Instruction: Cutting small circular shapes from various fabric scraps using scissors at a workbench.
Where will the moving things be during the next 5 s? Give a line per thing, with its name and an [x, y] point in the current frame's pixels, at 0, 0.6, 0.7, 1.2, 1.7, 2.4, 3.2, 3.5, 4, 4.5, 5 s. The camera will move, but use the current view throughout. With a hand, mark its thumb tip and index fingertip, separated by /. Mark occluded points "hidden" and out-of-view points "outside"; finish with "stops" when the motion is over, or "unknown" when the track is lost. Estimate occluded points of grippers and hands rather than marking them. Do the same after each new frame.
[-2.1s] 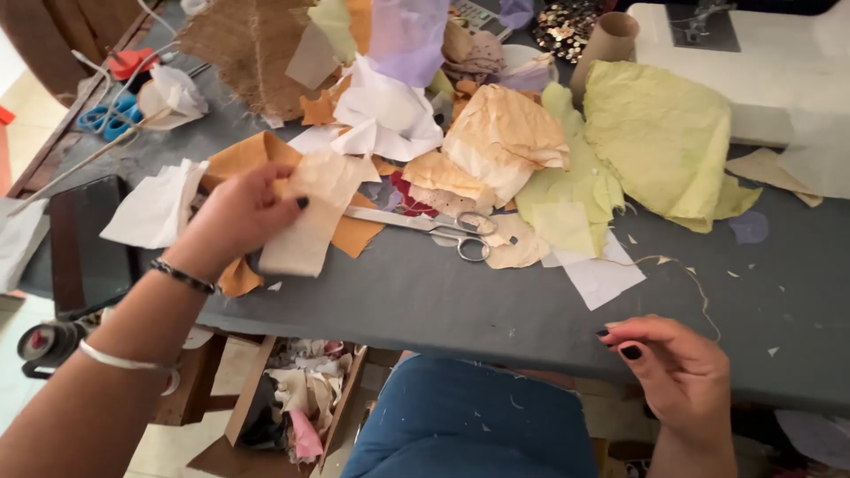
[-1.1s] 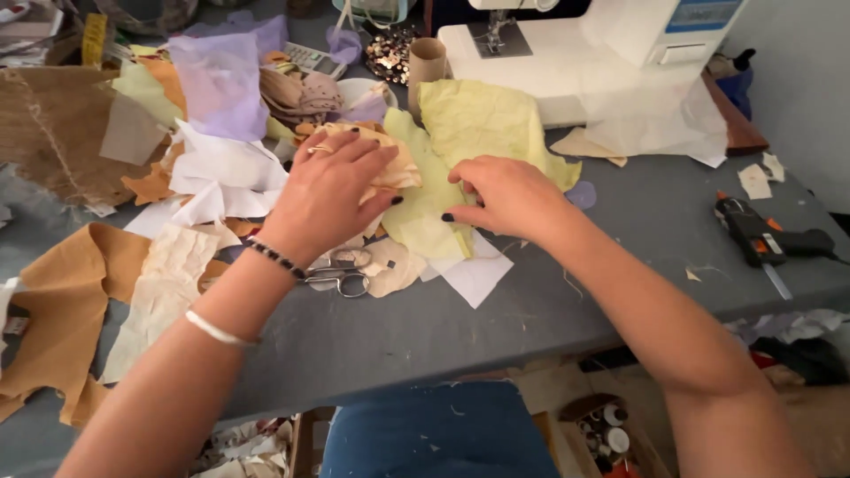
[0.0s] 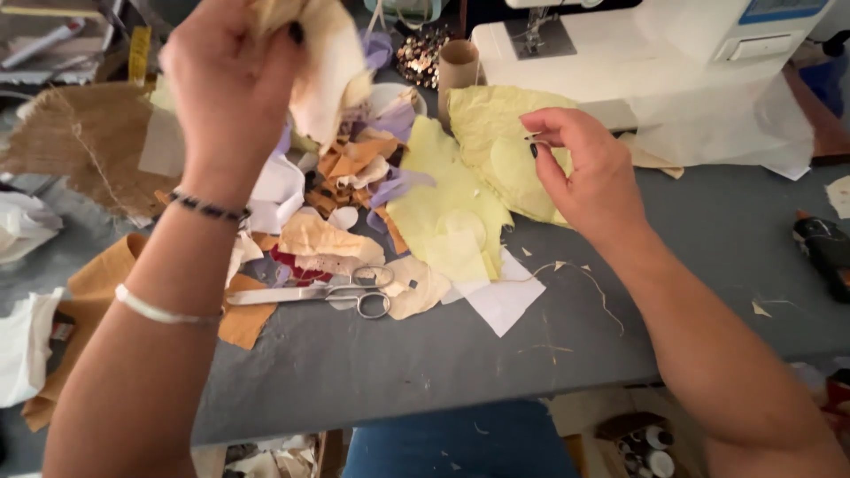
crumpled peach fabric piece: [323, 60] [517, 146] stops
sheer purple fabric circles: hidden hidden hidden hidden [444, 169] [407, 219] [427, 237] [429, 236] [425, 232] [428, 222] [423, 224]
left hand: [268, 49]/[238, 71] [481, 121]/[500, 89] [413, 79]/[421, 100] [397, 108]/[393, 111] [439, 157]/[449, 135] [396, 221]/[400, 197] [409, 228]/[427, 198] [426, 247]/[429, 197] [416, 240]/[418, 191] [409, 233]/[405, 200] [413, 235]/[413, 202]
right hand: [544, 147]/[528, 123] [600, 125]/[584, 90] [609, 130]/[597, 94] [579, 125]/[569, 92] [510, 167]/[507, 146] [461, 207]/[456, 194] [441, 233]/[452, 220] [440, 237]/[452, 223] [438, 234]/[442, 216] [443, 221]/[450, 209] [427, 234]/[428, 231]

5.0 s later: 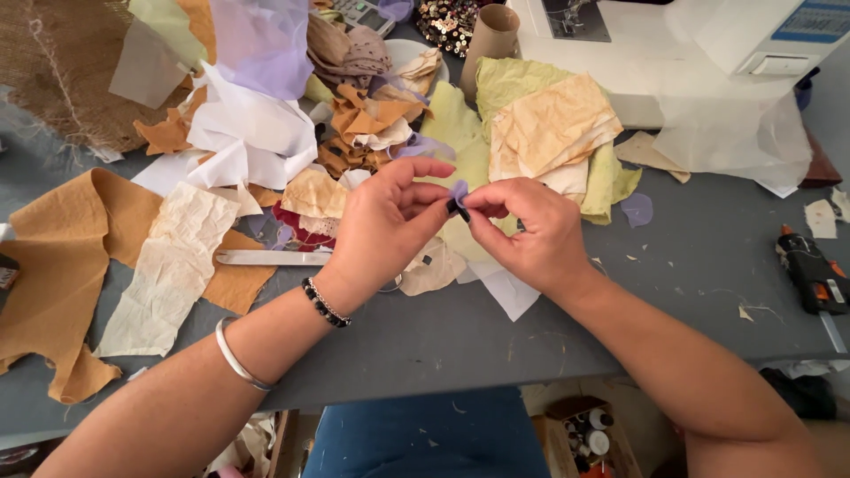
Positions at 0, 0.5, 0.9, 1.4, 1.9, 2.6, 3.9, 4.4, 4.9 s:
silver metal scissors: [308, 259] [308, 259] [308, 259] [308, 259] [308, 259] [308, 259] [345, 253] [463, 151] [432, 158]
sheer purple fabric circles: [460, 195] [459, 191] [459, 200] [464, 200] [470, 205] [464, 203] [356, 102] [309, 77] [386, 125]
left hand: [447, 205]/[449, 170] [455, 206]/[452, 163] [450, 205]/[450, 162] [464, 213]/[464, 184] [451, 208]/[466, 207] [453, 200]/[457, 155] [359, 89]/[365, 87] [301, 60]/[313, 44] [390, 123]/[395, 111]
right hand: [463, 206]/[467, 203] [469, 212]/[467, 200] [472, 204]/[471, 181] [471, 204]/[475, 184] [489, 188]/[478, 182] [472, 209]/[482, 182] [378, 262]/[347, 243] [435, 229]/[471, 179] [403, 235]/[447, 182]

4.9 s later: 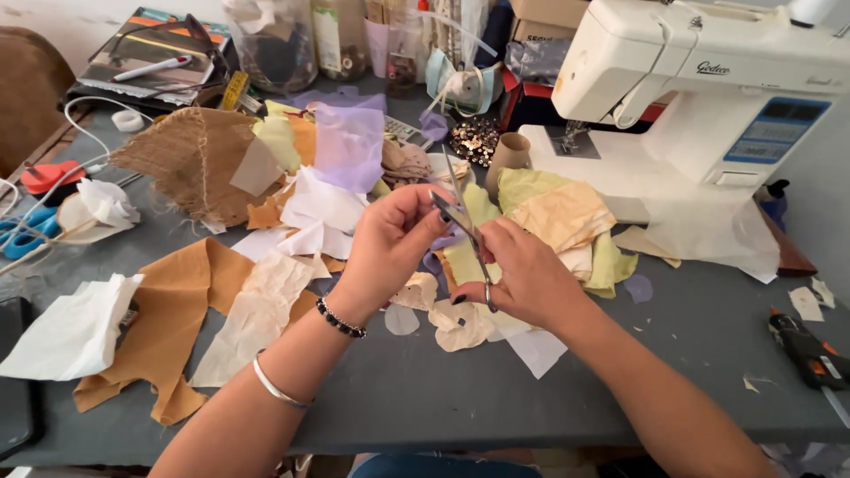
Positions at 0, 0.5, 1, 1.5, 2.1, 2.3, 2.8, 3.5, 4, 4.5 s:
silver metal scissors: [473, 239] [473, 239] [472, 235] [504, 276] [492, 304] stops
sheer purple fabric circles: [449, 212] [445, 209] [445, 216] [432, 206] [465, 247] [470, 247] stops
left hand: [452, 211]/[455, 203] [449, 216]/[453, 220] [453, 215]/[456, 217] [432, 199]/[434, 182] [454, 234]/[464, 249] [457, 236]/[466, 254] [455, 236]/[468, 255] [468, 260]/[477, 254] [464, 253]/[468, 261] [480, 259]/[471, 241]
right hand: [451, 296]/[485, 257] [449, 293]/[484, 257] [456, 279]/[489, 263] [530, 315]/[530, 273] [480, 277]/[489, 226] [473, 273]/[481, 236] [489, 246]/[484, 243] [494, 245]/[485, 235] [479, 264]/[475, 244] [488, 252]/[483, 245]

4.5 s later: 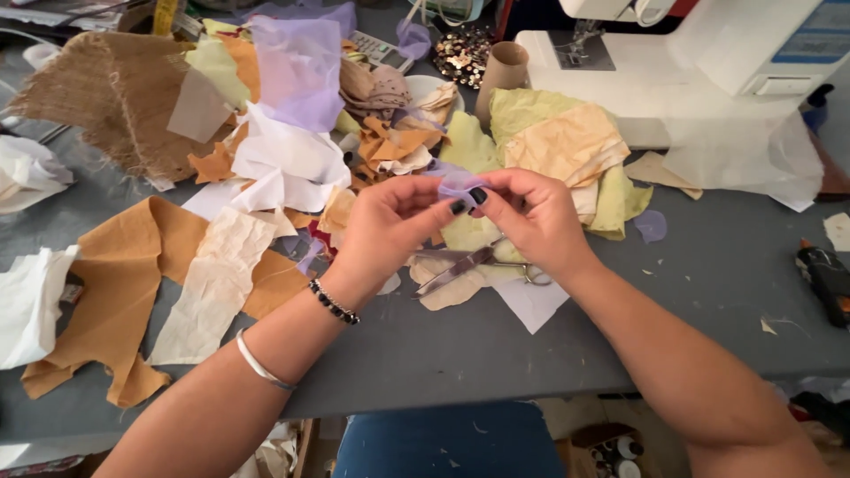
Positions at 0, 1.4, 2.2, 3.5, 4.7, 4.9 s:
sheer purple fabric circles: [460, 190] [460, 195] [330, 348] stops
ragged purple fabric offcut: [445, 171] [445, 171] [445, 171] [403, 116] [380, 155] [380, 155]
left hand: [466, 204]/[456, 183] [452, 216]/[455, 173] [316, 340]/[337, 298] [370, 34]/[381, 45] [439, 137]/[362, 114] [429, 110]/[419, 108]
right hand: [476, 195]/[471, 186] [474, 192]/[470, 192] [453, 227]/[447, 221] [453, 241]/[444, 234] stops

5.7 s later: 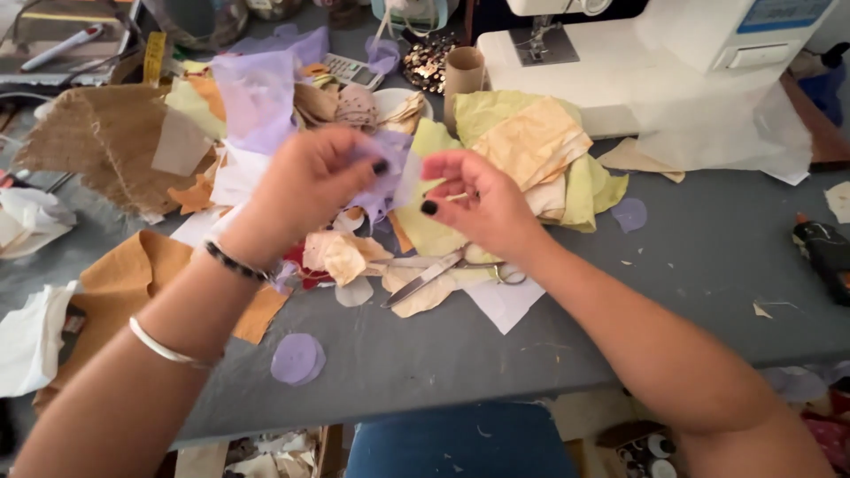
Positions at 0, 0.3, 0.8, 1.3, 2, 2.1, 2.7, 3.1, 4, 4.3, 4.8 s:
sheer purple fabric circles: [392, 170] [398, 201] [396, 218] [397, 220] [390, 208] [388, 209] [390, 213] [393, 211] [403, 215] [406, 221] [398, 214]
left hand: [375, 176]/[388, 163] [386, 198]/[398, 191] [385, 201]/[417, 205] [396, 226]/[414, 212] [393, 221]/[397, 214] [387, 217]/[395, 209] [383, 215]/[393, 206] [383, 218]/[391, 207] [379, 223]/[393, 219] [386, 221]/[392, 207] [395, 224]/[399, 207]
right hand: [422, 212]/[427, 162] [426, 200]/[428, 186] [402, 211]/[409, 198] [403, 211]/[411, 183] [400, 211]/[399, 208] [399, 211]/[398, 210] [408, 214]/[399, 207] [398, 221]/[400, 200] [418, 201]/[407, 202] [411, 214]/[410, 200] [408, 214]/[415, 200]

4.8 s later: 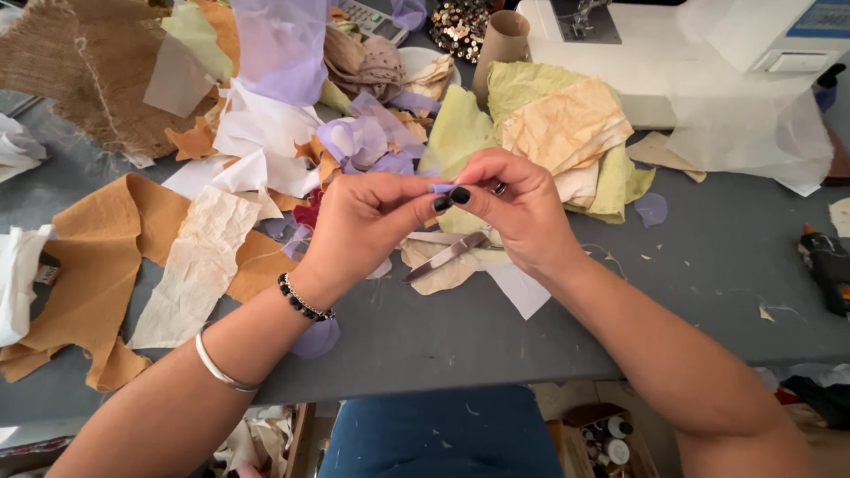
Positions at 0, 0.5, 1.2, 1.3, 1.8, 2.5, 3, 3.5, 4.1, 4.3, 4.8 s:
silver metal scissors: [465, 244] [465, 244] [486, 257] [512, 258] [485, 220] [443, 391] [442, 388] [448, 376] [525, 246] [540, 231] [596, 210]
sheer purple fabric circles: [442, 191] [389, 153] [318, 337] [331, 335] [325, 295] [399, 352] [396, 365] [394, 359] [296, 346] [294, 347] [300, 344]
left hand: [442, 202]/[446, 183] [381, 163]/[363, 194] [308, 355]/[324, 347] [322, 354]/[341, 342] [313, 311]/[327, 297] [397, 370]/[404, 366] [396, 381]/[411, 383] [399, 372]/[405, 380] [284, 347]/[261, 374] [260, 323]/[232, 390] [281, 377]/[296, 344]
right hand: [451, 192]/[460, 177] [529, 255]/[489, 218] [569, 235]/[526, 230] [584, 250]/[558, 234] [515, 277]/[547, 221] outside/[494, 377] [463, 460]/[499, 376] [464, 434]/[508, 376] [553, 290]/[571, 243] [573, 275]/[579, 224] [614, 262]/[622, 209]

